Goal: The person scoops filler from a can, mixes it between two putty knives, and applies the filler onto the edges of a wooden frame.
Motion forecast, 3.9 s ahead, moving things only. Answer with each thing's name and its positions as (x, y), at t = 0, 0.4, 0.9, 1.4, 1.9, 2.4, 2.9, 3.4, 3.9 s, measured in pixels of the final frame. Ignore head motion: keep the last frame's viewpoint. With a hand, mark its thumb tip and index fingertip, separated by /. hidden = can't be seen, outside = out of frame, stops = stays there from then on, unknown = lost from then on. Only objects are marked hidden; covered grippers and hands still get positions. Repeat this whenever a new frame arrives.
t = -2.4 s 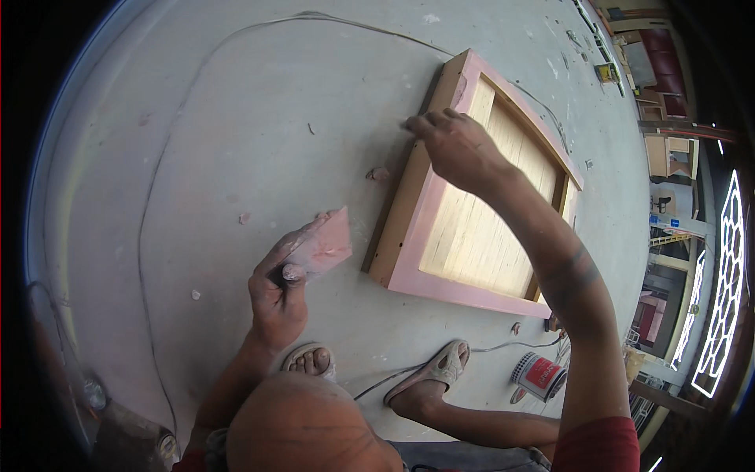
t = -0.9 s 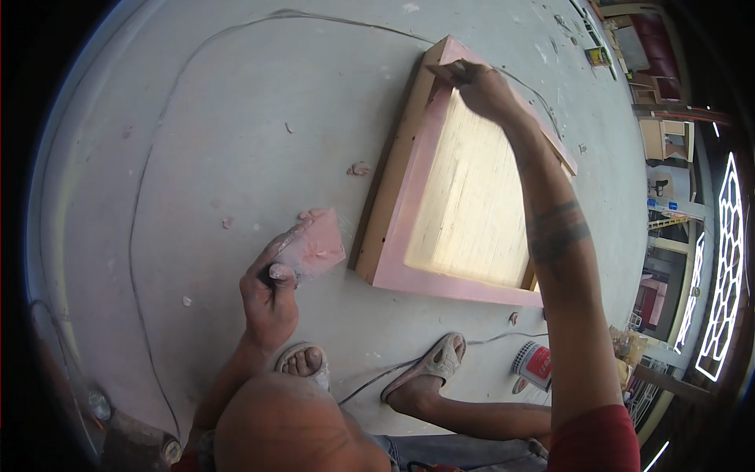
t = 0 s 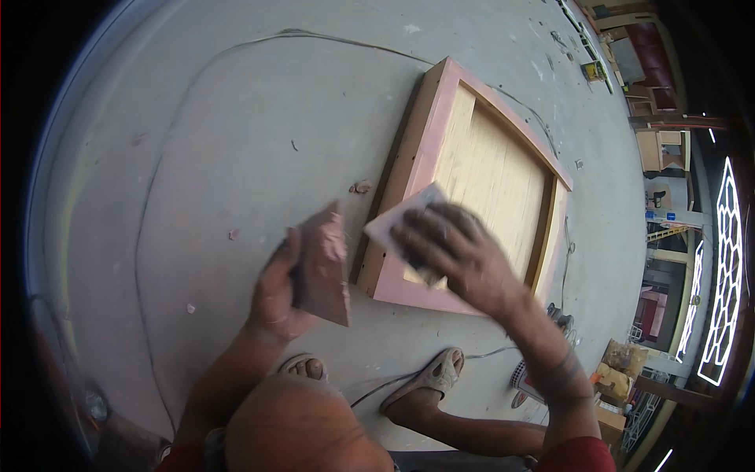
metal putty knife smeared with pink filler: (322, 264) (295, 258) (294, 258) (290, 259) (304, 270) (319, 287) (285, 276) (269, 277) (298, 284)
wide putty knife with wooden grip: (407, 227) (502, 79) (471, 57) (457, 83) (415, 214) (381, 258) (417, 166) (431, 69) (491, 136)
left hand: (283, 226)/(327, 214) (259, 221)/(293, 210) (258, 226)/(295, 210) (256, 231)/(292, 217) (274, 241)/(308, 232) (284, 251)/(320, 235) (249, 240)/(277, 223) (233, 243)/(263, 226) (269, 241)/(302, 233)
right hand: (434, 255)/(401, 229) (497, 86)/(503, 80) (481, 60)/(474, 52) (473, 93)/(452, 79) (436, 222)/(415, 212) (406, 295)/(377, 265) (407, 210)/(411, 203) (436, 67)/(438, 65) (509, 131)/(504, 122)

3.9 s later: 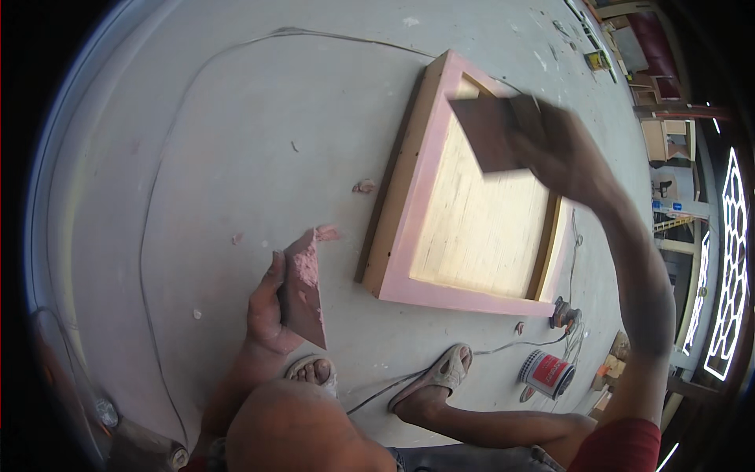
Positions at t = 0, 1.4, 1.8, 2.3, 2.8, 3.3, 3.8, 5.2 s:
metal putty knife smeared with pink filler: (302, 289) (396, 352) (377, 347) (390, 335) (416, 309) (401, 313) (406, 328) (432, 337)
wide putty knife with wooden grip: (493, 133) (473, 316) (434, 320) (445, 313) (487, 271) (453, 320) (471, 304) (493, 288)
left hand: (271, 247)/(304, 238) (382, 319)/(407, 322) (368, 310)/(391, 299) (364, 312)/(400, 293) (410, 323)/(396, 287) (371, 310)/(377, 314) (369, 315)/(368, 306) (425, 339)/(417, 332)
right hand: (511, 129)/(506, 119) (493, 295)/(459, 314) (437, 309)/(430, 319) (464, 291)/(446, 305) (495, 291)/(492, 267) (460, 331)/(459, 306) (491, 300)/(469, 301) (521, 284)/(501, 282)

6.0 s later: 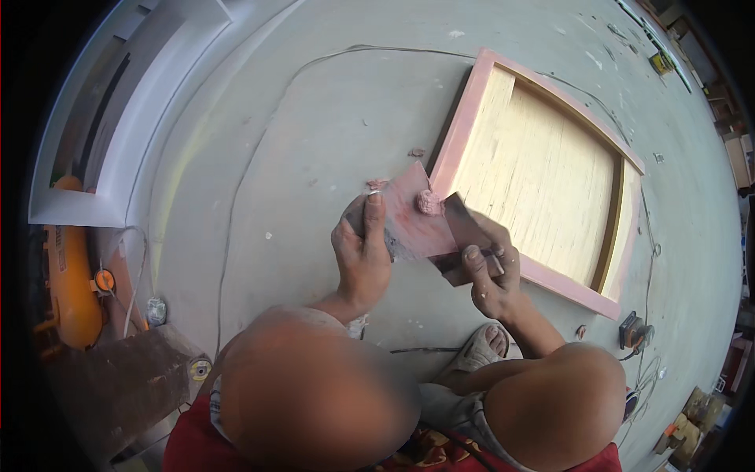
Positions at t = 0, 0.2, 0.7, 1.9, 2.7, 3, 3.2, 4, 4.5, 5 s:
metal putty knife smeared with pink filler: (408, 216) (379, 204) (332, 206) (337, 204) (329, 219) (325, 225) (332, 221) (361, 205) (352, 202) (357, 200)
wide putty knife with wooden grip: (465, 236) (437, 259) (375, 234) (369, 224) (324, 226) (374, 179) (353, 205) (440, 167) (418, 173) (407, 175)
left hand: (373, 199)/(384, 213) (331, 187)/(360, 199) (310, 198)/(323, 199) (331, 182)/(353, 183) (342, 246)/(355, 251) (327, 215)/(337, 238) (351, 189)/(367, 201) (332, 185)/(351, 187) (325, 180)/(344, 183) (332, 181)/(344, 188)
right hand: (476, 248)/(477, 210) (448, 259)/(437, 235) (377, 267)/(351, 238) (370, 178)/(372, 202) (335, 197)/(348, 200) (399, 146)/(396, 165) (384, 174)/(382, 191) (412, 205)/(474, 174) (397, 207)/(462, 171) (412, 207)/(450, 170)

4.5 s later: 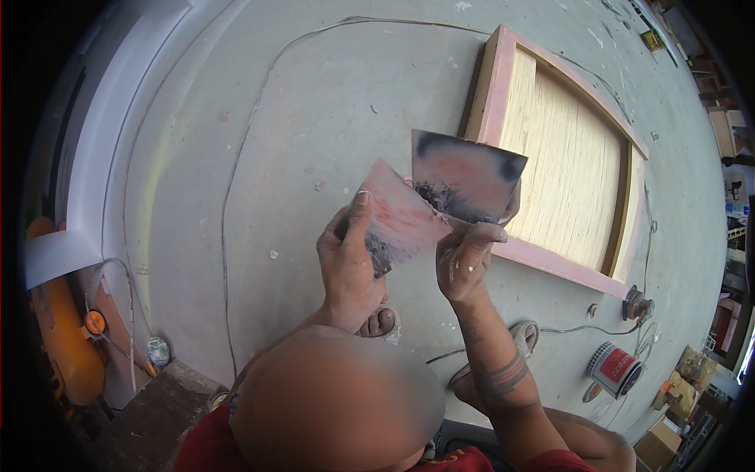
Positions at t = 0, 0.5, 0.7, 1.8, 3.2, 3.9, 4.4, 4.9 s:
metal putty knife smeared with pink filler: (398, 221) (402, 217) (394, 218) (394, 225) hidden (399, 217) (324, 166) (388, 218)
wide putty knife with wooden grip: (467, 181) (470, 191) (452, 205) (456, 208) (375, 263) (457, 197) (438, 225) (443, 230)
left hand: (362, 196)/(381, 195) (369, 196)/(381, 201) (360, 199)/(370, 209) (382, 198)/(383, 218) (391, 210)/(422, 204) (371, 192)/(375, 201) (291, 157)/(309, 167) (397, 220)/(392, 211)
right hand: (443, 219)/(518, 180) (480, 232)/(518, 187) (461, 241)/(487, 187) (503, 203)/(461, 176) (389, 242)/(409, 253) (498, 235)/(491, 174) (493, 199)/(457, 188) (491, 209)/(470, 219)

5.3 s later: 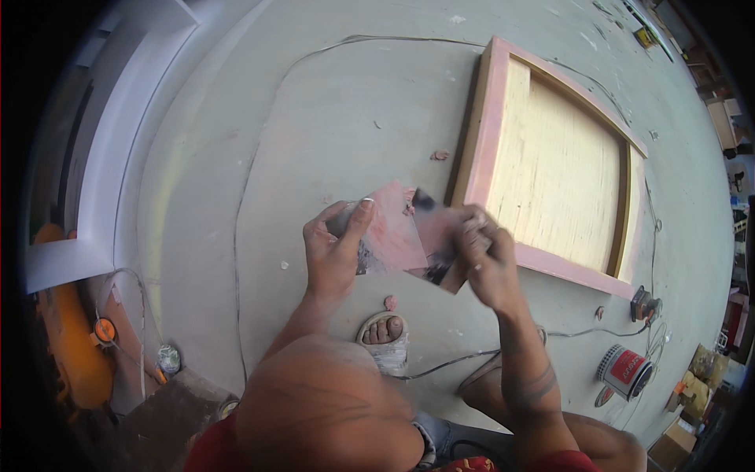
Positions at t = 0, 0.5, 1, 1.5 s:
metal putty knife smeared with pink filler: (385, 231) (343, 232) (245, 201) (363, 211)
wide putty knife with wooden grip: (436, 242) (382, 239) (407, 186) (606, 229)
left hand: (370, 206)/(374, 211) (332, 211)/(329, 213) (232, 187)/(252, 206) (336, 195)/(360, 213)
right hand: (462, 222)/(455, 235) (373, 253)/(378, 212) (431, 160)/(424, 183) (618, 185)/(608, 211)

